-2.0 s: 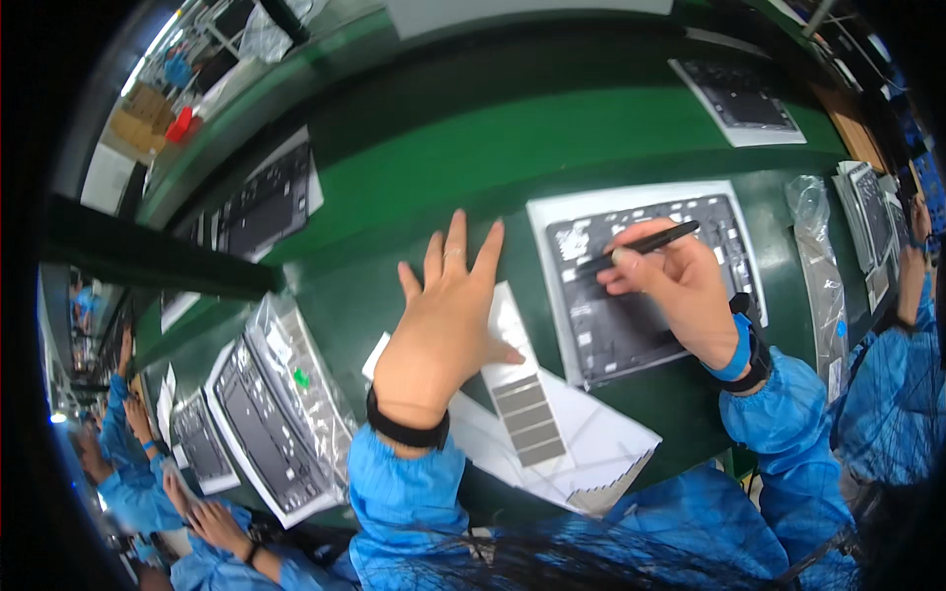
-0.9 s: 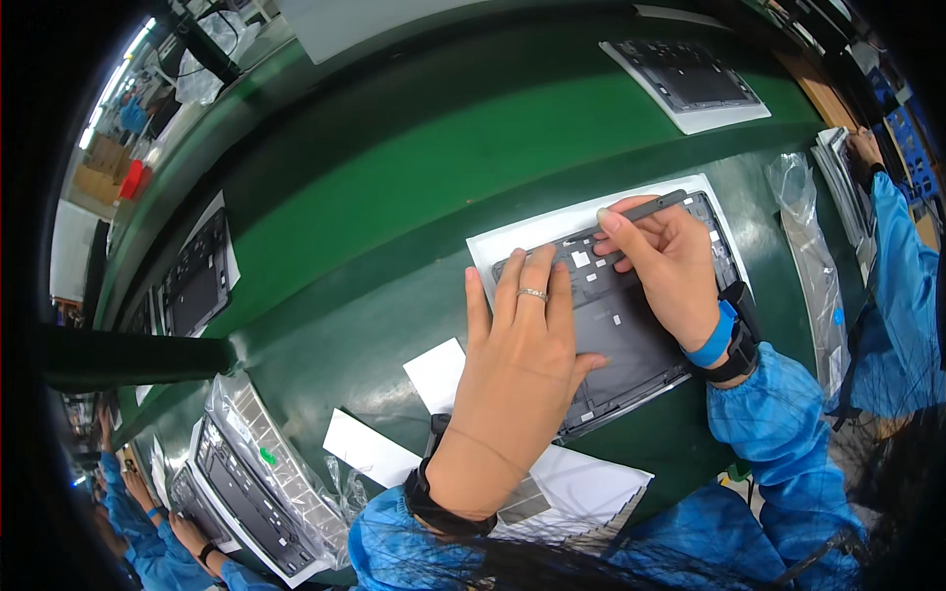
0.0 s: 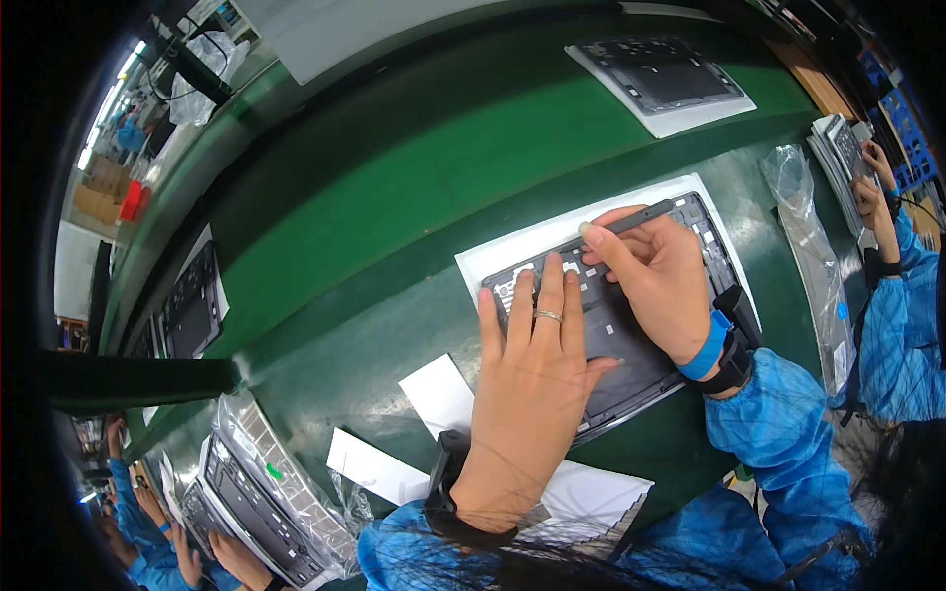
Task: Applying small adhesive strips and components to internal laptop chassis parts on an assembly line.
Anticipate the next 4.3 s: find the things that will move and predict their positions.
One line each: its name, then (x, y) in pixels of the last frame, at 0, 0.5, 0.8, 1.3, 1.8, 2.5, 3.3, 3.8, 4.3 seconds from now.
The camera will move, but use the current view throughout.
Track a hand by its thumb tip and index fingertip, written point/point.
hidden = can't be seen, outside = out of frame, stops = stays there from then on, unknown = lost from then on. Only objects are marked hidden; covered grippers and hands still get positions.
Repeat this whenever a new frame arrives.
black tweezers: (622, 225) (681, 195) (528, 395) (491, 391) (583, 343) (743, 230) stops
left hand: (610, 366)/(566, 281) (598, 316)/(570, 255) (455, 377)/(401, 264) (473, 421)/(410, 270) unknown
right hand: (590, 233)/(592, 231) (672, 193)/(659, 177) (519, 429)/(514, 405) (491, 426)/(494, 406) (560, 374)/(555, 359) (729, 227)/(729, 226) (726, 234)/(732, 229) stops

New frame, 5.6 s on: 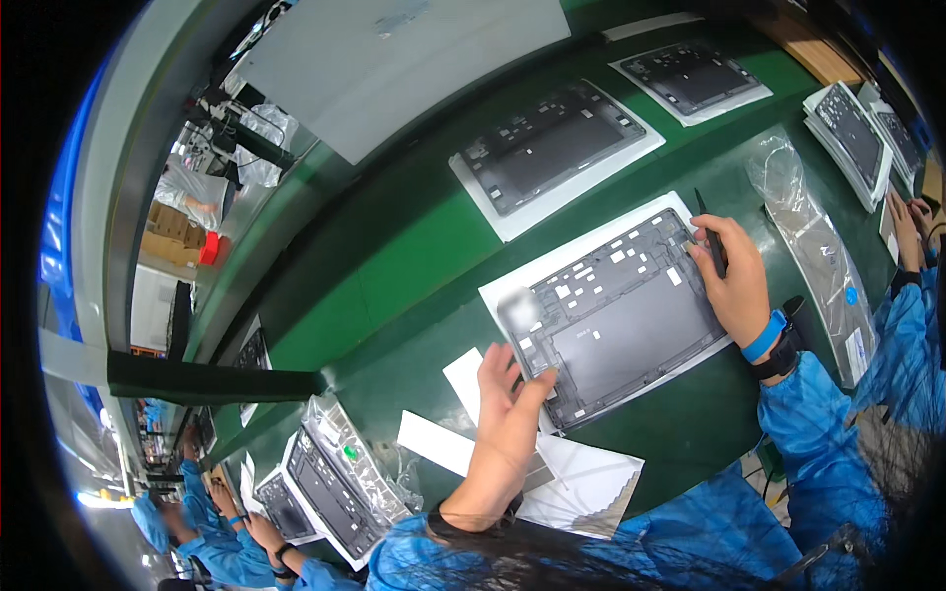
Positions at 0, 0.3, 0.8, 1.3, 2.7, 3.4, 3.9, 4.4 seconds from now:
black tweezers: (711, 233) (716, 235) (732, 234) (654, 243) hidden hidden hidden hidden
dark chassis on white foam sheet: (618, 315) (618, 311) (618, 311) (618, 311) (377, 214) (336, 270) (295, 317) (295, 317)
dark chassis on white foam sheet: (548, 146) (548, 146) (548, 146) (548, 146) (548, 146) (548, 146) (524, 167) (495, 171)
left hand: (545, 366)/(496, 351) (534, 343)/(522, 323) (513, 350)/(486, 357) (538, 354)/(510, 362) (359, 263)/(359, 252) (318, 300)/(318, 297) (452, 223)/(431, 238) (433, 242)/(423, 239)
right hand: (697, 248)/(698, 222) (702, 249)/(705, 224) (714, 235)/(707, 216) (641, 250)/(635, 241) (731, 203)/(729, 190) (714, 211)/(709, 207) (716, 213)/(707, 211) (573, 224)/(583, 218)

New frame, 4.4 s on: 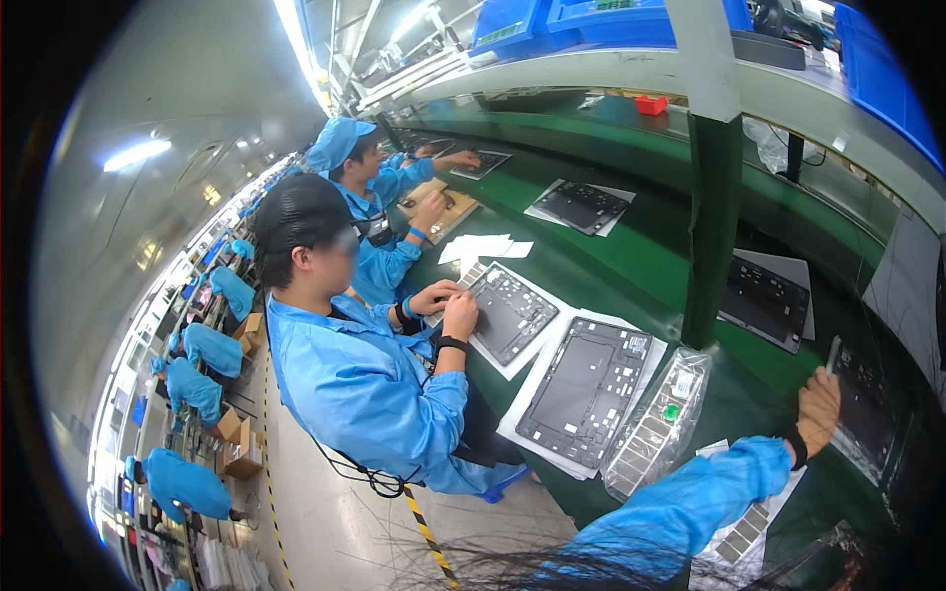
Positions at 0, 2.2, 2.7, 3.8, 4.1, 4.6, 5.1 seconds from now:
dark chassis on white foam sheet: (866, 406) (839, 382) (845, 375) (806, 550) stops
left hand: (826, 394)/(826, 385) (509, 349)/(515, 348) (745, 370)/(745, 360) (758, 553)/(768, 532) (748, 582)/(774, 555) (762, 581)/(774, 570) (764, 570)/(779, 559)
right hand: (861, 505)/(862, 507) (782, 390)/(783, 385) (797, 389)/(800, 378) unknown

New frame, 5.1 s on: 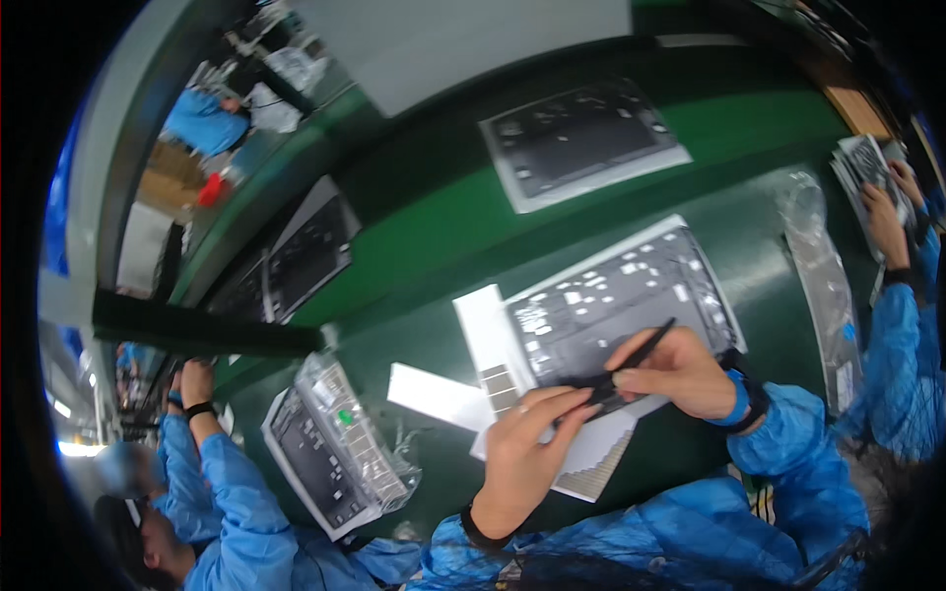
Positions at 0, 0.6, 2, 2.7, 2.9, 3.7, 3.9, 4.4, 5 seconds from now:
black tweezers: (636, 356) (661, 330) (684, 346) (683, 361) (681, 361) (687, 376) (692, 368) (691, 364) (652, 251)
left hand: (583, 406)/(578, 385) (629, 383)/(619, 349) (601, 398)/(576, 394) (602, 388)/(602, 367) (605, 390)/(603, 369) (609, 397)/(608, 379) (606, 395)/(604, 378) (609, 394)/(606, 374) (603, 391)/(587, 334)
right hand: (623, 373)/(611, 366) (671, 321)/(644, 318) (678, 362)/(671, 340) (652, 385)/(652, 356) (649, 385)/(649, 357) (652, 404)/(658, 373) (655, 396)/(660, 365) (654, 389)/(657, 364) (621, 268)/(622, 261)

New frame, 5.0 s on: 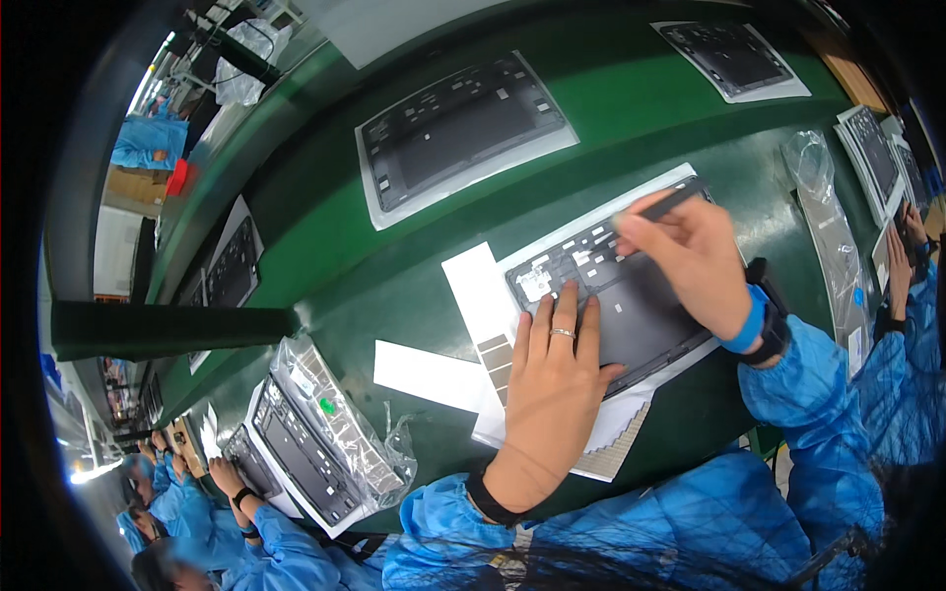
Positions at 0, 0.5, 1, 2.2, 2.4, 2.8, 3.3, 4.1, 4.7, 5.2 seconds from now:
black tweezers: (661, 207) (635, 219) (635, 221) (540, 305) (536, 289) (524, 293) (547, 269) (756, 224) (757, 239) (796, 228)
left hand: (610, 364)/(590, 303) (634, 352)/(598, 291) (633, 344)/(597, 282) (527, 392)/(477, 290) (522, 397)/(477, 295) (518, 398)/(475, 298) (517, 395)/(472, 295) (712, 304)/(691, 230) (717, 318)/(708, 237) (724, 316)/(714, 239)
right hand: (628, 226)/(626, 219) (599, 232)/(603, 229) (598, 234)/(604, 230) (528, 329)/(525, 305) (518, 318)/(521, 299) (512, 324)/(517, 306) (532, 299)/(533, 289) (736, 217)/(740, 220) (734, 228)/(742, 227) (770, 212)/(771, 212)

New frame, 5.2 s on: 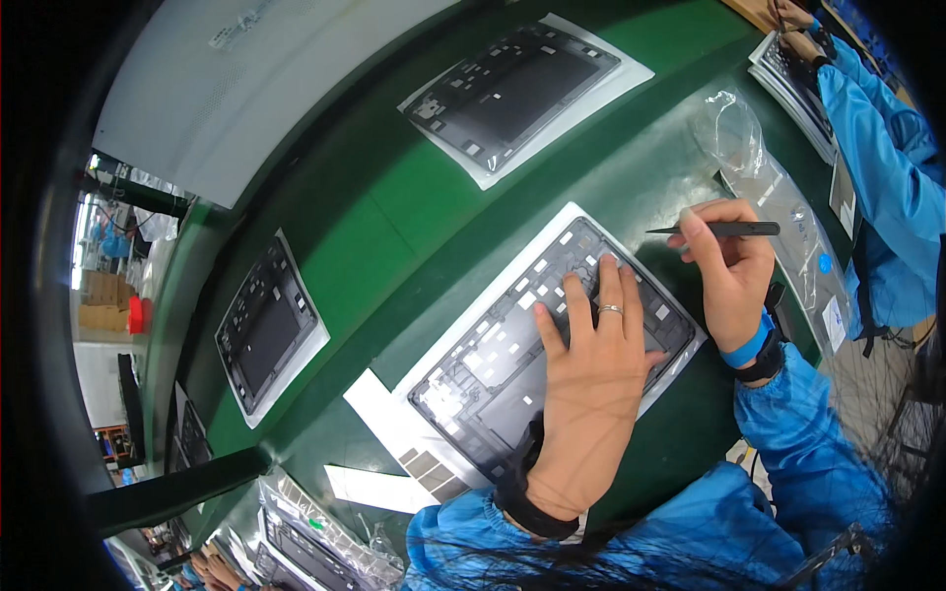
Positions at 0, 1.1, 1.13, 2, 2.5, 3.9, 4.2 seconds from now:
black tweezers: (717, 229) (665, 234) (664, 232) (486, 124) (472, 90) (632, 453) (589, 477)
dark chassis on white foam sheet: (550, 352) (545, 354) (544, 351) (353, 231) (360, 201) (412, 185) (412, 185)
dark chassis on white foam sheet: (268, 325) (268, 325) (268, 325) (265, 331) (246, 313) (251, 390) (251, 390)
left hand: (656, 348)/(620, 273) (413, 379)/(399, 372) (414, 376)/(398, 370) (234, 374)/(229, 390) (209, 372)/(205, 386) (507, 488)/(452, 437) (569, 524)/(493, 456)
right hand: (678, 223)/(681, 219) (639, 245)/(644, 222) (640, 244)/(646, 221) (453, 147)/(462, 108) (438, 122)/(439, 93) (608, 469)/(597, 448) (580, 498)/(579, 481)

